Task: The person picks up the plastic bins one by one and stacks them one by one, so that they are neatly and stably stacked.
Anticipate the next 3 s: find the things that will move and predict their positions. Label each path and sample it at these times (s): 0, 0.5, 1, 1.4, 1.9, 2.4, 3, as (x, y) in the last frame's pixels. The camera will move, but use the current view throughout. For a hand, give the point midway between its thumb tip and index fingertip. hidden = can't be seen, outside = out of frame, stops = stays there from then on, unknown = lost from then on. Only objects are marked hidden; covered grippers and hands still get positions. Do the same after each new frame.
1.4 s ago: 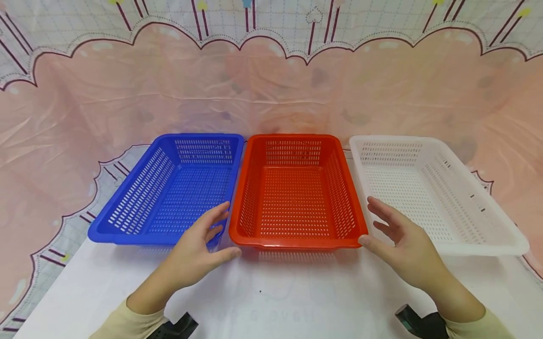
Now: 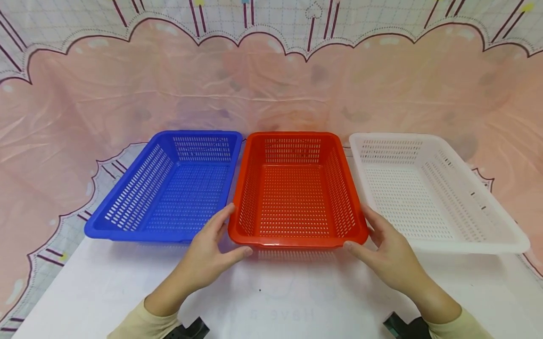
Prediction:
red plastic basket: (295, 191) (295, 192) (296, 195) (295, 195) (295, 195) (296, 195) (284, 169)
left hand: (237, 227) (240, 228) (237, 236) (237, 234) (241, 227) (239, 225) (212, 204)
right hand: (345, 223) (345, 226) (351, 241) (349, 241) (346, 234) (348, 232) (347, 210)

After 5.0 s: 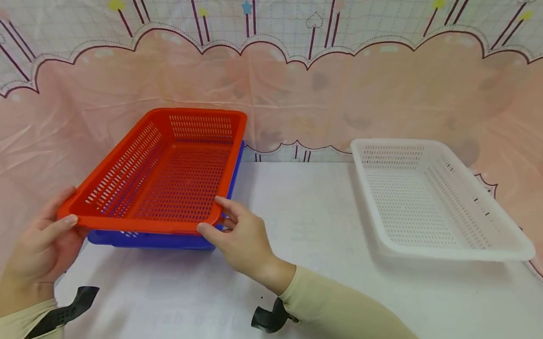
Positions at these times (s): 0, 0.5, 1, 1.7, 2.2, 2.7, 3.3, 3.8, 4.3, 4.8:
red plastic basket: (172, 173) (183, 179) (183, 187) (189, 192) (188, 192) (205, 188) (252, 189) (282, 191) (290, 195) (292, 194)
blue plastic basket: (159, 239) (159, 239) (159, 239) (159, 239) (168, 249) (194, 246) (246, 251) (279, 253) (291, 253) (291, 253)
left hand: (77, 200) (95, 207) (99, 216) (105, 220) (113, 220) (132, 219) (183, 220) (218, 222) (230, 226) (231, 225)
right hand: (202, 211) (214, 215) (215, 218) (222, 223) (220, 222) (245, 219) (302, 225) (336, 228) (343, 227) (341, 228)

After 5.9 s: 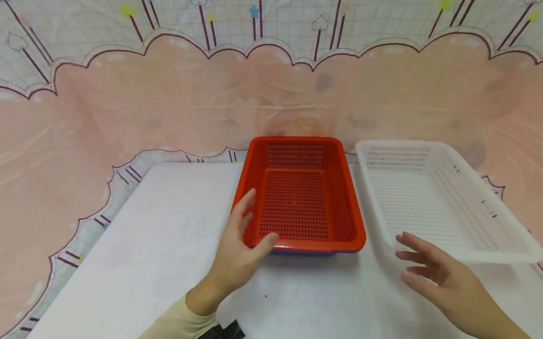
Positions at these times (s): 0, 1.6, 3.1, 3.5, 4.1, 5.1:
white plastic basket: (427, 201) (427, 201) (442, 186) (428, 176) (380, 168) (300, 168)
left hand: (262, 211) (395, 236) (402, 218) (379, 212) (313, 197) (223, 193)

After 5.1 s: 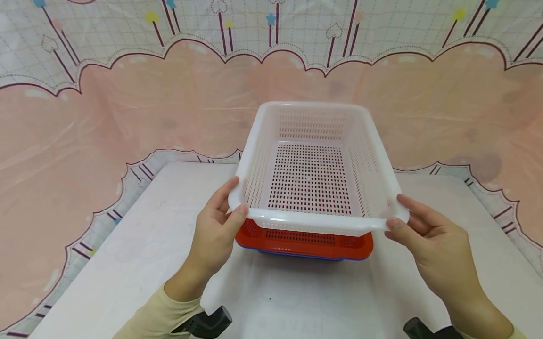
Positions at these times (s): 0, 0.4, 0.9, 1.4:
white plastic basket: (312, 169) (314, 177) (312, 186) (313, 185)
left hand: (236, 192) (243, 198) (246, 205) (246, 207)
right hand: (387, 207) (380, 209) (375, 215) (376, 216)

